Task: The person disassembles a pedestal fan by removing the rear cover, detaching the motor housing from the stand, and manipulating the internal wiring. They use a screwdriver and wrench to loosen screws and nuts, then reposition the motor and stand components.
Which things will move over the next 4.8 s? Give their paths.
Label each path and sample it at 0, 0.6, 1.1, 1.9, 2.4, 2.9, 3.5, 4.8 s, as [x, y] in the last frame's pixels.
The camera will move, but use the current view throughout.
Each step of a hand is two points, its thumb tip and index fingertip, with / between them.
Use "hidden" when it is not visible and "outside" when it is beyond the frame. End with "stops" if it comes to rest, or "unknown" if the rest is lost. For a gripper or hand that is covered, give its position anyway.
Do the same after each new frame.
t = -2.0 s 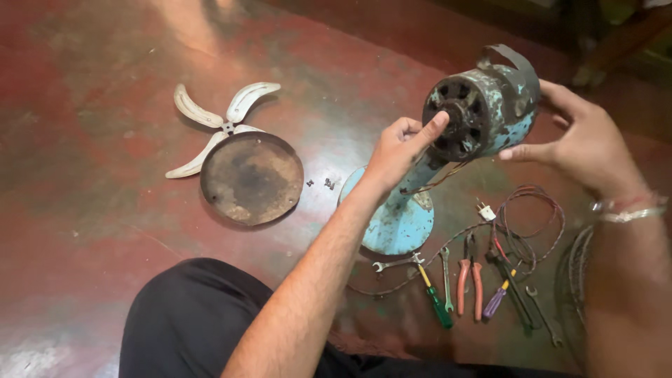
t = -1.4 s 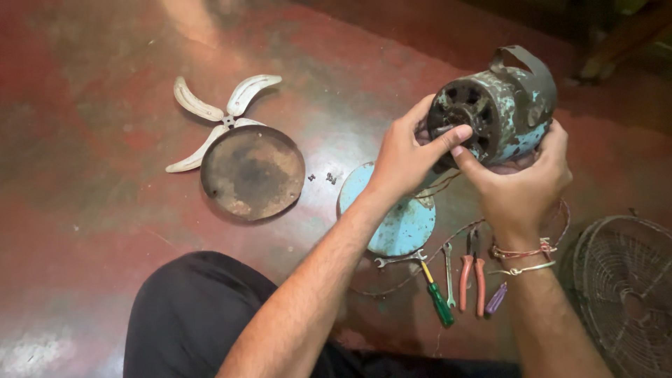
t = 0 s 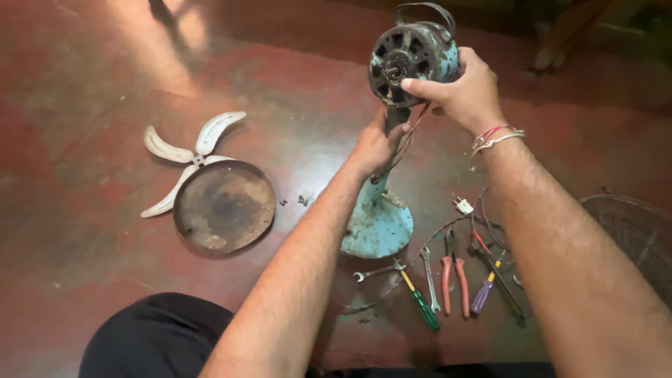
left hand: [407, 126]/[396, 110] [407, 122]/[396, 113] [410, 124]/[396, 113] [410, 132]/[398, 102] [410, 126]/[395, 108] [401, 119]/[391, 106] [402, 119]/[389, 108] [404, 150]/[397, 119]
right hand: [407, 83]/[436, 62] [398, 77]/[445, 63] [397, 82]/[451, 63] [422, 103]/[427, 59] [415, 93]/[442, 61] [380, 67]/[452, 54] [389, 62]/[453, 54] [389, 99]/[463, 99]

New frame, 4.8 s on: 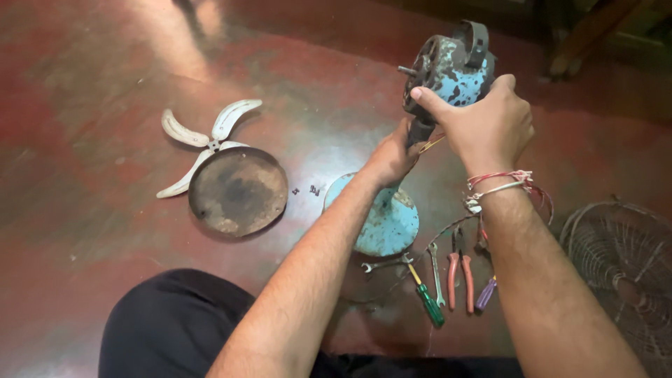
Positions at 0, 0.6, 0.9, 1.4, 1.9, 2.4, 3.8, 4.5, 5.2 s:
blue pedestal fan body (motor and stand): [415, 142] [411, 146] [410, 150] [415, 148] [409, 154] [406, 156] [402, 154] [407, 153] [399, 155]
green-handled screwdriver: [423, 293] [423, 293] [432, 295] [437, 295] [442, 296] stops
left hand: [421, 147]/[416, 116] [421, 149]/[411, 118] [417, 152]/[408, 119] [418, 150]/[412, 117] [417, 158]/[408, 132] [423, 159]/[412, 141] [427, 147]/[425, 132] stops
right hand: [415, 94]/[488, 98] [444, 201]/[452, 202] [414, 272]/[424, 264] [409, 279]/[415, 270] [398, 212]/[418, 192] [377, 190]/[379, 176] [376, 199]/[392, 171] [389, 220]/[399, 205] [388, 222]/[392, 212]

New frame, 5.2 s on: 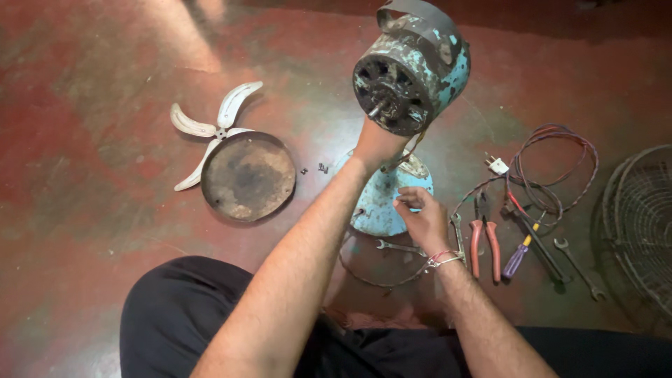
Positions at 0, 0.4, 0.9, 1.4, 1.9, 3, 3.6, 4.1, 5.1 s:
left hand: [422, 121]/[421, 101] [425, 111]/[416, 99] [393, 144]/[385, 128] [375, 155]/[376, 135] [395, 142]/[385, 121] [402, 131]/[399, 114] [416, 131]/[415, 113] [404, 136]/[394, 111] [395, 130]/[397, 112]
right hand: [397, 203]/[401, 192] [397, 203]/[401, 192] [388, 179]/[394, 170] [388, 164]/[392, 158] [410, 168]/[414, 165] [439, 162]/[437, 158] [436, 166]/[435, 160] [430, 93]/[468, 22] [477, 118]/[482, 105]

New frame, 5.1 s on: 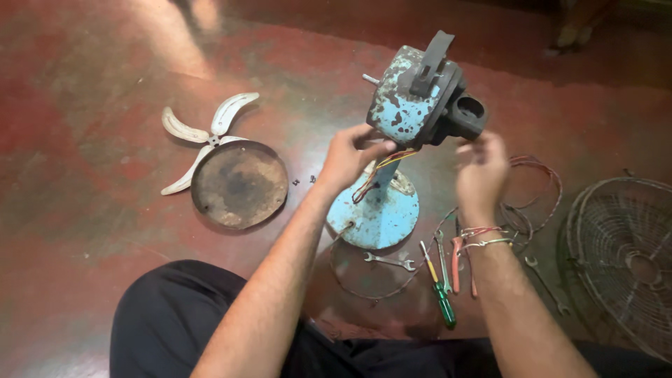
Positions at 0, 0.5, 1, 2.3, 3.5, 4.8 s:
left hand: [389, 146]/[391, 129] [416, 130]/[379, 68] [397, 117]/[374, 57] [372, 157]/[365, 155] [357, 217]/[349, 211] [345, 218]/[340, 216]
right hand: [464, 140]/[468, 128] [394, 153]/[395, 147] [386, 144]/[395, 133] [386, 145]/[391, 133] [394, 230]/[397, 216] [390, 229]/[399, 216]

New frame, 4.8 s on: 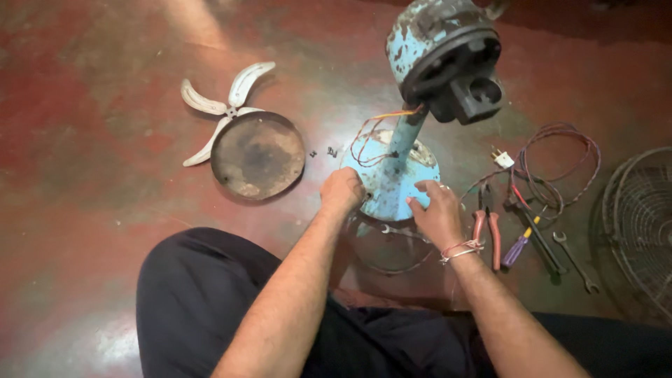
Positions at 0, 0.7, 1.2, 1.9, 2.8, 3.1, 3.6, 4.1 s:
blue pedestal fan body (motor and stand): [412, 126] [415, 124] [415, 110] [425, 98] [405, 135] [400, 141] [395, 148] [393, 148]
left hand: [361, 189]/[357, 188] [351, 187]/[339, 184] [361, 188]/[351, 198] [363, 187]/[353, 198] [336, 145]/[322, 152] [334, 145]/[319, 149] [347, 141]/[328, 139] [346, 138]/[327, 136]
right hand: [408, 199]/[417, 186] [380, 120]/[386, 129] [398, 98]/[397, 95] [433, 58]/[433, 46] [501, 90]/[464, 104] [483, 104]/[454, 115] [468, 113]/[444, 125] [438, 122]/[424, 128]

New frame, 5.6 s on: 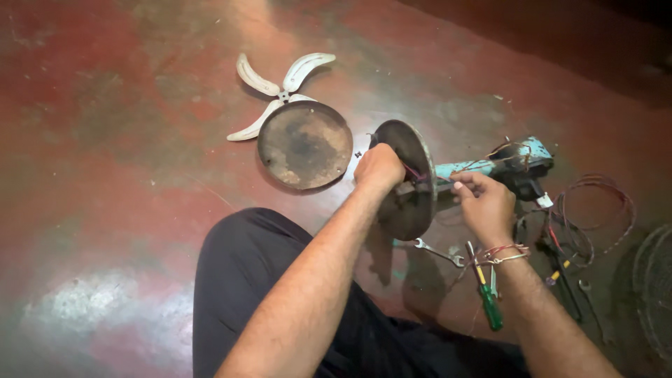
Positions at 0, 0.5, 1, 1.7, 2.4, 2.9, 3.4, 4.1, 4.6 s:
blue pedestal fan body (motor and stand): [457, 171] [455, 165] [456, 165] [461, 165] [469, 168] [474, 165] [469, 166] [454, 154] [448, 153]
left hand: [396, 169]/[389, 165] [411, 153]/[402, 158] [406, 167]/[407, 173] [367, 170]/[362, 164] [385, 165]/[387, 164] [396, 168]/[399, 160] [426, 119]/[413, 116] [424, 126]/[412, 97] [422, 126]/[394, 110]
right hand: [458, 185]/[456, 179] [453, 198]/[450, 184] [456, 178]/[459, 166] [438, 186]/[443, 166] [440, 193]/[447, 173] [442, 190]/[448, 169] [530, 166]/[530, 163] [520, 181]/[537, 175] [508, 181]/[526, 168]

